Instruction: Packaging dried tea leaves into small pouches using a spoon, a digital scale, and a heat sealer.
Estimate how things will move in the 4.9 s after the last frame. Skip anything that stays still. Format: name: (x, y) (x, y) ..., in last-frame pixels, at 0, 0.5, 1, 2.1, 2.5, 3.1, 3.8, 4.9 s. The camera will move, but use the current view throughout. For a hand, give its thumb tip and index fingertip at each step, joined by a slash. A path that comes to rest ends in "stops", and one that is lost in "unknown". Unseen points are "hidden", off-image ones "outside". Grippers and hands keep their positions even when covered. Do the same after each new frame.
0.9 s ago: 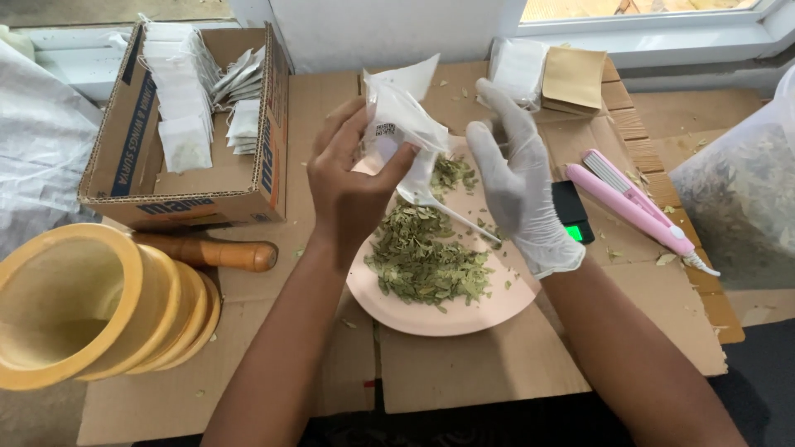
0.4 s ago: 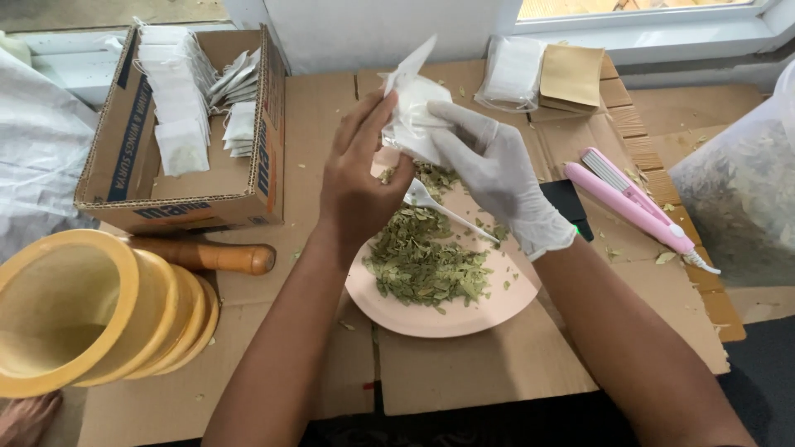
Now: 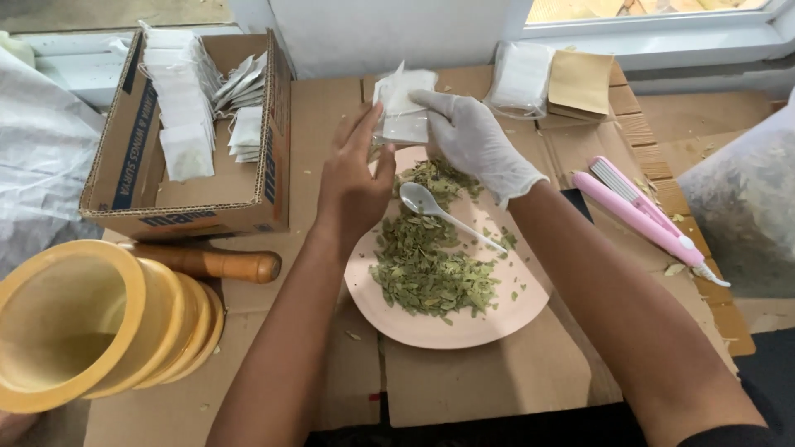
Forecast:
white drawstring tea bag: hidden hidden (405, 149) (382, 169) (387, 168) (387, 171) (403, 188) (378, 185)
white plastic spoon: (447, 217) (447, 217) (447, 217) (444, 216) (453, 193) (465, 163) (458, 179) (482, 161)
left hand: (392, 149)/(383, 105) (379, 138)/(382, 119) (412, 165)/(399, 138) (390, 174)/(356, 120) (382, 181)/(364, 122) (389, 182)/(370, 126) (428, 220)/(413, 149) (402, 194)/(378, 130)
right hand: (430, 120)/(408, 98) (431, 127)/(425, 99) (437, 193)/(431, 171) (455, 234)/(465, 229) (474, 200)/(479, 201) (491, 170)/(482, 154) (478, 182)/(469, 173) (506, 167)/(529, 146)

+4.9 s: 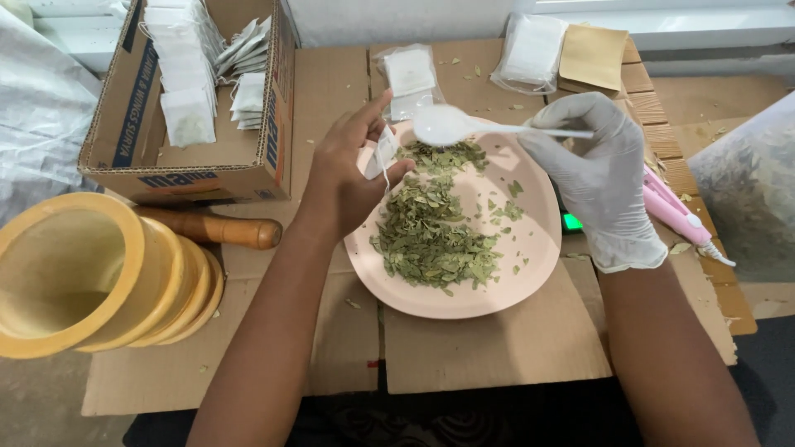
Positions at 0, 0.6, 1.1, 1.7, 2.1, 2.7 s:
white drawstring tea bag: (383, 153) (397, 159) (423, 153) (415, 145) (405, 145) (377, 137)
white plastic spoon: (491, 128) (496, 140) (483, 144) (480, 139) (486, 137) (468, 192)
left hand: (408, 162)/(384, 94) (409, 163)/(411, 100) (442, 175)/(435, 113) (423, 163)/(421, 106) (413, 167)/(414, 99) (404, 156)/(355, 78)
right hand: (515, 134)/(540, 112) (512, 136)/(531, 118) (484, 149)/(498, 128) (488, 147)/(496, 127) (509, 136)/(511, 120) (506, 179)/(494, 182)

